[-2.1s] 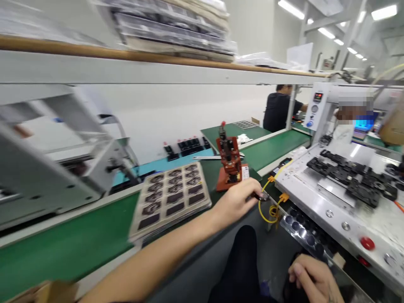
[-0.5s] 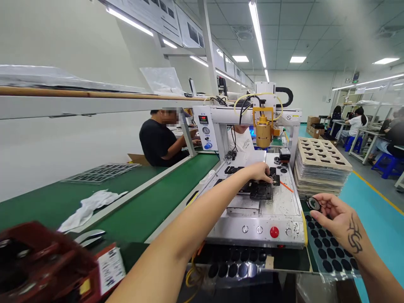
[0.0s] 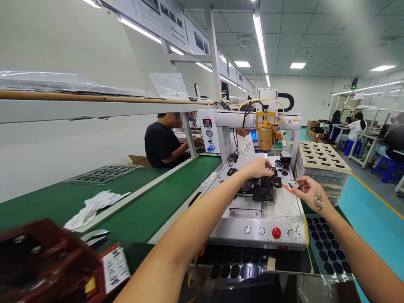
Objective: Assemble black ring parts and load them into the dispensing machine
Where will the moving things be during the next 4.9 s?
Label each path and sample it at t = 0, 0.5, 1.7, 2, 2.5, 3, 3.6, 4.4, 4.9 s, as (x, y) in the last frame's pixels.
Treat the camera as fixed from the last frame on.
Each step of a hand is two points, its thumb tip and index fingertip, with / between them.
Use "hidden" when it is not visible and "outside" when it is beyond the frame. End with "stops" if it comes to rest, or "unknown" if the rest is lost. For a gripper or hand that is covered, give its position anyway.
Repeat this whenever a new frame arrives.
black ring part: (294, 184) (271, 178) (264, 176) stops
black ring part: (271, 170) (248, 174) (234, 292) (249, 287) (251, 283) (231, 298) outside outside outside
black round disc cover: hidden hidden hidden hidden (271, 285) (260, 285) (255, 300) outside outside
left hand: (275, 174)/(272, 172) (251, 181)/(251, 171) outside/(241, 280) outside/(257, 283) (256, 301)/(257, 280) outside/(236, 289) outside/(231, 289) outside/(232, 287) outside/(233, 289)
right hand: (290, 187)/(295, 183) (270, 184)/(271, 181) (285, 250)/(286, 248) (259, 274)/(256, 266) (273, 292)/(271, 294) (256, 285)/(264, 283) (249, 290)/outside outside outside

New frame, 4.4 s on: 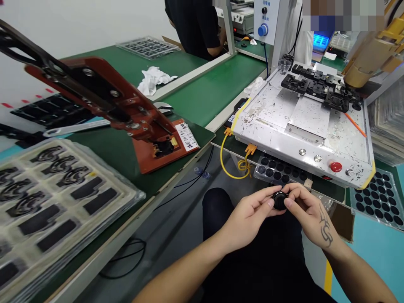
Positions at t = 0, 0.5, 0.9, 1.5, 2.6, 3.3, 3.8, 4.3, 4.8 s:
black ring part: (279, 200) (281, 202) (280, 201) (277, 190) (245, 202) outside outside hidden hidden
black ring part: hidden hidden hidden hidden hidden outside outside (52, 173) (295, 168)
black round disc cover: (280, 200) (281, 202) (280, 200) (277, 190) (244, 201) outside outside hidden hidden
left hand: (278, 201)/(283, 186) (279, 203)/(286, 188) (280, 209)/(286, 191) (273, 198)/(272, 182) (241, 205)/(245, 195) outside outside (13, 184)/outside (284, 171)/(294, 172)
right hand: (286, 199)/(289, 207) (287, 200)/(290, 208) (286, 201)/(290, 210) (281, 192)/(283, 195) (268, 204)/(266, 184) unknown

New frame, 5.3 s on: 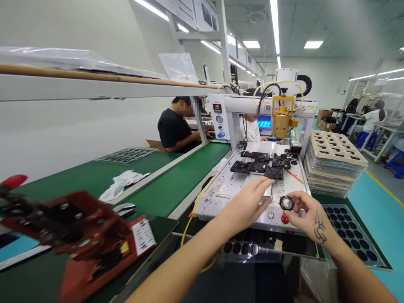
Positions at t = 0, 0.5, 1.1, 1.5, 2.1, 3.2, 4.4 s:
black ring part: (278, 164) (279, 160) (280, 154) (258, 164) (240, 204) (250, 257) (229, 279)
black ring part: (287, 203) (334, 198) (289, 168) (279, 169) (273, 165) stops
black round disc cover: hidden hidden hidden hidden hidden (262, 254) (255, 268)
left hand: (269, 196)/(276, 183) (284, 173)/(279, 167) (282, 161)/(281, 156) (260, 170)/(261, 163) (238, 214)/(242, 198) (251, 270)/(256, 255) (224, 280)/(235, 263)
right hand: (285, 212)/(286, 199) (330, 206)/(330, 194) (287, 173)/(288, 168) (281, 171)/(280, 169) (296, 171)/(293, 171) (262, 264)/(254, 263) (255, 262)/(261, 269)

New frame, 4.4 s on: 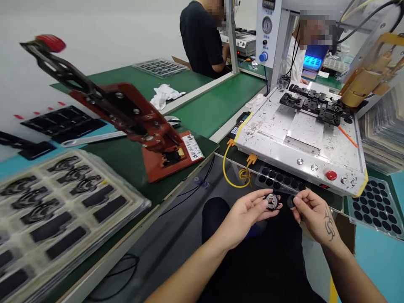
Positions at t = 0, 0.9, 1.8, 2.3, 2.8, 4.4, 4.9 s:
black ring part: (271, 201) (272, 208) (273, 210) (271, 207) (268, 199) outside outside
black round disc cover: (292, 201) (273, 208) (273, 209) (271, 206) (268, 198) outside outside
left hand: (270, 201)/(273, 191) (271, 208)/(276, 195) (273, 211)/(278, 197) (268, 215)/(274, 195) (267, 206)/(267, 204) outside (75, 176)/(63, 173)
right hand: (294, 198)/(295, 203) (279, 205)/(283, 212) (278, 207)/(282, 216) (273, 210)/(271, 202) (271, 201)/(271, 197) unknown

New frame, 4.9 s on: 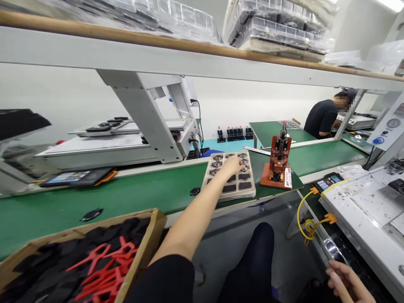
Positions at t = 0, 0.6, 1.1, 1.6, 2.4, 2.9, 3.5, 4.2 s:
black ring part: outside outside outside outside outside outside outside (349, 256)
black ring part: (242, 166) (328, 213) outside outside outside outside outside outside
left hand: (245, 164)/(243, 160) (314, 204)/(319, 210) outside outside outside outside outside (343, 263)/(353, 256)

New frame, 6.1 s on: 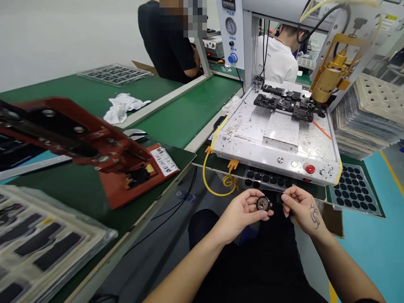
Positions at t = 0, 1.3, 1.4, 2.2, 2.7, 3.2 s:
black round disc cover: (280, 199) (265, 209) (265, 208) (266, 205) (264, 200) (262, 202)
left hand: (270, 215)/(262, 198) (264, 208)/(269, 198) (264, 209)/(269, 198) (266, 214)/(268, 199) (264, 209)/(262, 196) (262, 209)/(263, 202)
right hand: (282, 194)/(284, 198) (271, 205)/(275, 213) (271, 205)/(275, 213) (269, 207)/(276, 212) (267, 202)/(269, 204) (264, 205)/(263, 201)

